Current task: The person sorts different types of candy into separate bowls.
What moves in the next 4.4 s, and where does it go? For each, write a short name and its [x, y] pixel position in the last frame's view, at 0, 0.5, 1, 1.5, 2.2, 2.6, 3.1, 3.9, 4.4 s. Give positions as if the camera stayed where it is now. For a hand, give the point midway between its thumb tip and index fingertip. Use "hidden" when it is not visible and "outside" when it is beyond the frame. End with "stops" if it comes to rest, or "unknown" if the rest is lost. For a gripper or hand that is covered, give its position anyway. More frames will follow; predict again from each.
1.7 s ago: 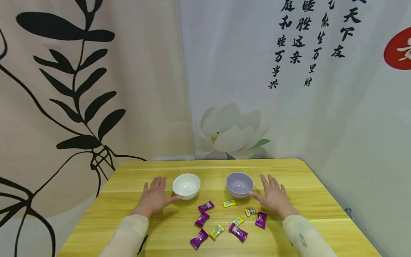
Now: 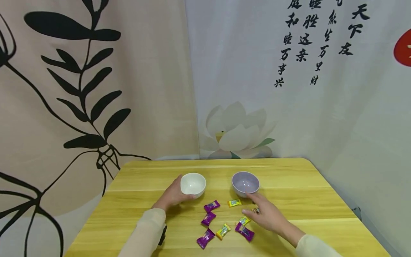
purple wrapped candy: [245, 232] [245, 232] [245, 231] [245, 230] [236, 220] [224, 206] [210, 185] [192, 191] [192, 191]
right hand: [240, 201] [243, 223] [241, 233] [242, 233] [233, 221] [220, 208] [207, 187] [194, 180] [201, 184]

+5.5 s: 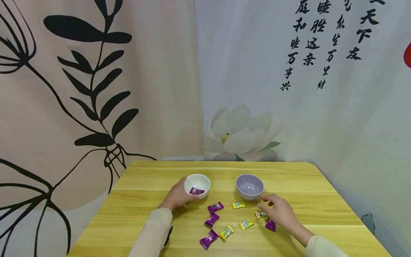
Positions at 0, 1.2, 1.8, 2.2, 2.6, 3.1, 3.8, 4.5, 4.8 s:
purple wrapped candy: [271, 225] [269, 221] [270, 221] [268, 220] [259, 213] [238, 203] [218, 190] [207, 182] [203, 181]
right hand: [254, 201] [269, 220] [267, 221] [265, 220] [256, 214] [236, 204] [215, 192] [205, 184] [200, 183]

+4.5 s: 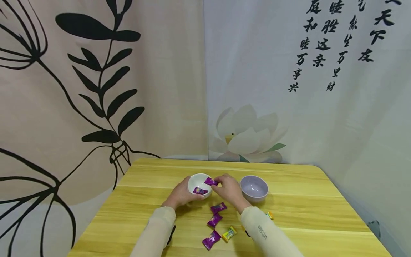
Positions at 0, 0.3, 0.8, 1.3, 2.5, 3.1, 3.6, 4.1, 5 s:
purple wrapped candy: [211, 182] [207, 182] [201, 188] stops
purple wrapped candy: [211, 240] [211, 240] [211, 240] [211, 240] [211, 240] [211, 241] [210, 242] [210, 242] [213, 208]
right hand: [209, 184] [204, 183] [203, 179] [207, 183] [211, 225] [208, 236] [207, 239] [208, 240] [211, 208]

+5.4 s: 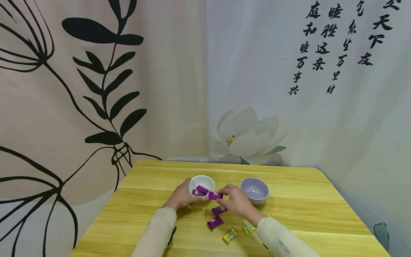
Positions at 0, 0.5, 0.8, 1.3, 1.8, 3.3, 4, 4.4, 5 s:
purple wrapped candy: [215, 196] [213, 185] [210, 181] [203, 185] stops
right hand: [213, 197] [210, 186] [207, 183] [203, 180] [209, 181] [213, 219] [212, 223] stops

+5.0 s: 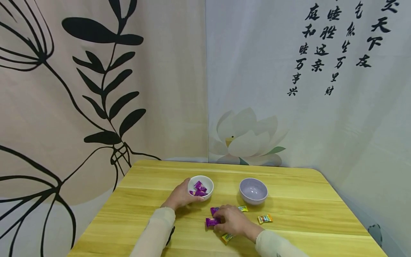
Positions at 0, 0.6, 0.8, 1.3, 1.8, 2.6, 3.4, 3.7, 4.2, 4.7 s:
purple wrapped candy: [213, 222] [214, 212] [214, 207] [215, 195] [213, 186] [200, 187] [203, 190] stops
right hand: [210, 223] [210, 212] [210, 208] [211, 197] [209, 187] [199, 181] [213, 186] [215, 194] [214, 205] [215, 212]

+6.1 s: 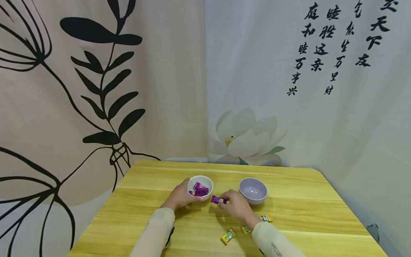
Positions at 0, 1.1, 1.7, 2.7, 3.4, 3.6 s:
purple wrapped candy: [218, 201] [209, 184] [202, 185] [200, 189] stops
right hand: [214, 202] [206, 186] [198, 182] [222, 177] [252, 183] [253, 187]

